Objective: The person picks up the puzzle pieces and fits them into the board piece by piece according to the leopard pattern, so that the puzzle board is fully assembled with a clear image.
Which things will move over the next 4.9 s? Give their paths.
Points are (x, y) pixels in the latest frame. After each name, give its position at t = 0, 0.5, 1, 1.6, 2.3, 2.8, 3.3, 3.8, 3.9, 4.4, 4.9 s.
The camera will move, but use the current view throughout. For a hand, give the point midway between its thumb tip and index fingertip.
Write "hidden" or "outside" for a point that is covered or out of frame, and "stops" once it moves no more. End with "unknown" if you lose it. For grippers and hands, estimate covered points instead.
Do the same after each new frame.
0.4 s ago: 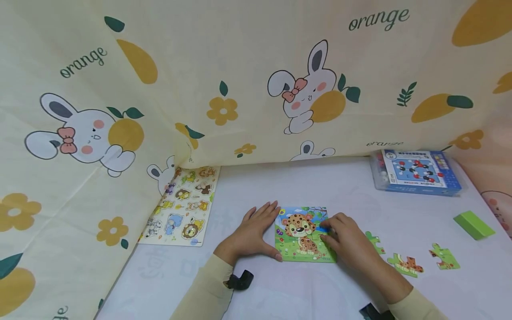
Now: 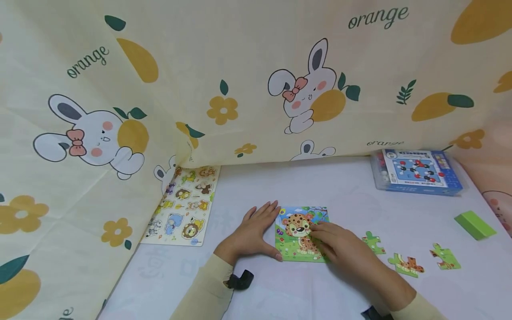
green grass puzzle piece: (374, 243) (374, 243) (374, 243) (374, 243) (373, 243) (367, 241) (330, 242) (302, 244) (295, 244) (287, 245) (288, 247)
right hand: (317, 237) (314, 241) (329, 225) (382, 211) (375, 241) (367, 234) (336, 234) (308, 236) (303, 237) (293, 237) (293, 242)

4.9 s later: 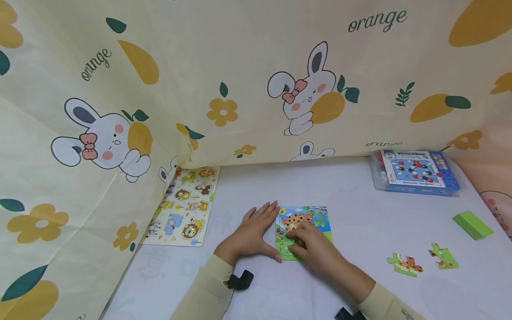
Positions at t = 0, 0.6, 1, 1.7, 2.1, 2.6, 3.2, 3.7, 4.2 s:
leopard body puzzle piece: (406, 264) (406, 264) (406, 264) (406, 264) (406, 264) (406, 264) (406, 264) (394, 254) (363, 243)
right hand: (292, 243) (293, 244) (315, 231) (388, 215) (426, 218) (416, 234) (401, 261) (391, 247) (361, 234)

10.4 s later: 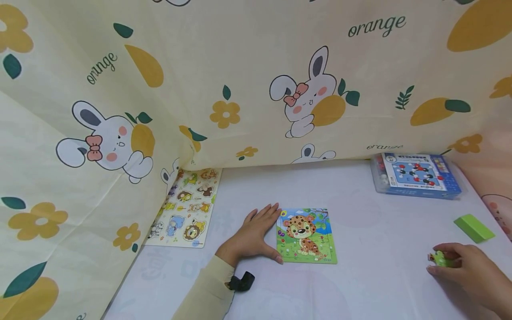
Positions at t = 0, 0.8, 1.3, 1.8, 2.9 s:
green leopard tail puzzle piece: hidden (375, 242) (332, 243) (325, 248) (323, 251)

